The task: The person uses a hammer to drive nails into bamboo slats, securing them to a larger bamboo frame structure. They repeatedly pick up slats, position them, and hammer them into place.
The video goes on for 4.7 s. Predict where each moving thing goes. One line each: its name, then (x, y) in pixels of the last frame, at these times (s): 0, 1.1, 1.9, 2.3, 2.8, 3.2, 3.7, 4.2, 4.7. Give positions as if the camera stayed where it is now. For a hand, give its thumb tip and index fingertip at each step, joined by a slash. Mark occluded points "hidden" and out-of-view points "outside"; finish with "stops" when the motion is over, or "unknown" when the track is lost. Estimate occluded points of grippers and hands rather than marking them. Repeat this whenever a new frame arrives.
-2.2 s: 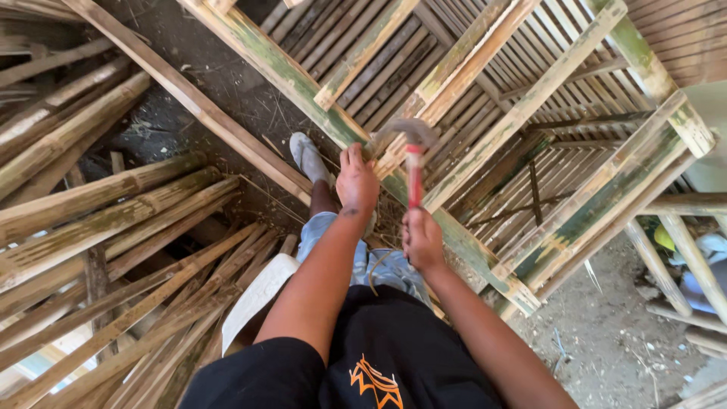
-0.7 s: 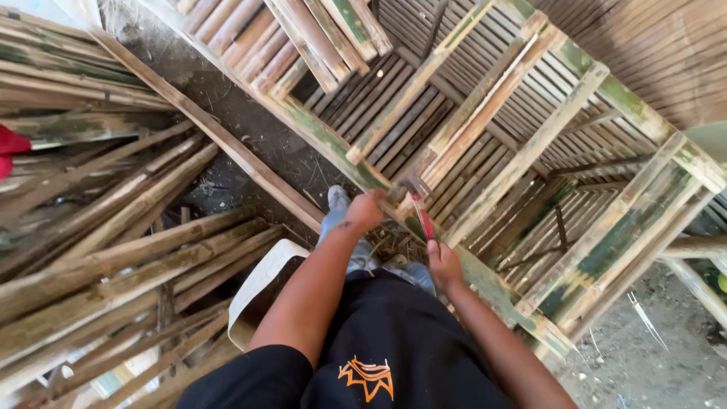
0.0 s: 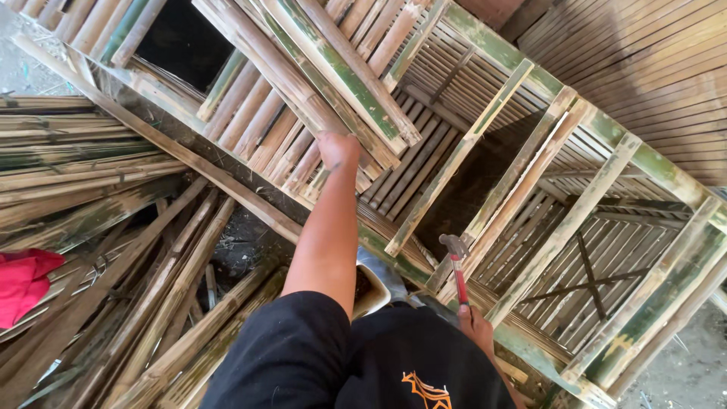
red-handled claw hammer: (460, 279) (610, 320) (524, 316) (520, 305) (538, 281) (513, 295) (521, 276) (535, 232) (544, 158)
brown bamboo slat: (278, 77) (474, 286) (469, 182) (473, 185) (479, 200) (479, 200) (479, 200) (475, 193) (526, 102)
left hand: (351, 136)/(328, 138) (400, 239)/(415, 205) (449, 205)/(444, 203) (453, 210)/(447, 210) (379, 342)/(381, 342) (361, 333)/(360, 322) (438, 294)/(432, 296) (505, 126)/(510, 121) (521, 97)/(523, 91)
right hand: (463, 304)/(464, 312) (572, 352)/(562, 345) (499, 338)/(496, 337) (497, 331)/(495, 332) (523, 312)/(524, 303) (506, 328)/(500, 329) (512, 311)/(504, 317) (525, 262)/(515, 270) (540, 188)/(527, 200)

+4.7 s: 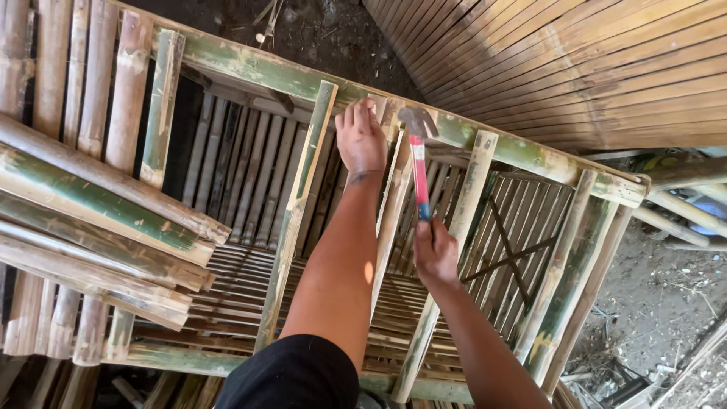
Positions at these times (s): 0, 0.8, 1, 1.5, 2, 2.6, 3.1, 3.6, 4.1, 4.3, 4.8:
red-handled claw hammer: (420, 176) (409, 156) (431, 212) (421, 232) (423, 162) (417, 153) (431, 179) (418, 154) (439, 286) (440, 310) (408, 344)
brown bamboo slat: (379, 109) (378, 107) (360, 225) (356, 215) (357, 214) (354, 221) (354, 221) (355, 226) (360, 227) stops
left hand: (369, 106)/(368, 99) (370, 109)/(369, 103) (372, 147)/(357, 135) (372, 159)/(373, 166) (370, 160)/(368, 166) (368, 165)/(362, 169) (365, 166)/(361, 171) (367, 166)/(364, 173) (347, 276)/(338, 264) outside outside
right hand: (423, 221)/(418, 232) (409, 201)/(410, 210) (426, 253)/(416, 260) (419, 273)/(410, 283) (410, 213)/(409, 212) (405, 199)/(406, 195) (417, 206)/(413, 196) (414, 191)/(417, 190) (436, 330)/(431, 336) (442, 351)/(436, 358) (429, 382)/(429, 380)

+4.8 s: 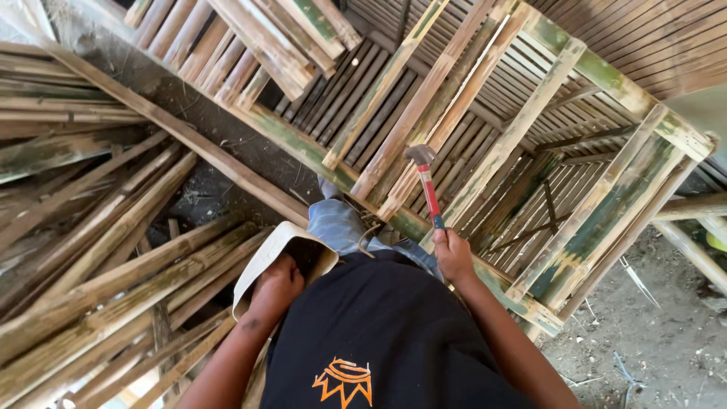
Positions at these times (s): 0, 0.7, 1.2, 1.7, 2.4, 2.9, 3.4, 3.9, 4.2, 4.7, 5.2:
red-handled claw hammer: (431, 195) (430, 196) (465, 143) (490, 38) (481, 32) (497, 24) (490, 19) (515, 26) (502, 30) (489, 75) (461, 145)
brown bamboo slat: (420, 100) (420, 100) (455, 31) (408, 105) (404, 108) (412, 104) (464, 36) (461, 32) (461, 34) (417, 87) (417, 87)
left hand: (298, 273)/(294, 267) (317, 222)/(315, 217) (442, 19)/(445, 13) (456, 8)/(456, 1) (461, 14)/(460, 10) (460, 21)/(452, 22) (458, 30)/(454, 46) (456, 28)/(449, 41) (457, 31)/(449, 43) (426, 75)/(416, 74) (313, 200)/(313, 196)
right hand: (438, 232)/(436, 243) (435, 231)/(432, 245) (462, 170)/(451, 187) (489, 60)/(492, 74) (484, 52)/(487, 69) (494, 48)/(494, 64) (491, 45)/(493, 62) (500, 50)/(498, 61) (496, 59)/(500, 70) (481, 105)/(480, 119) (456, 174)/(446, 190)

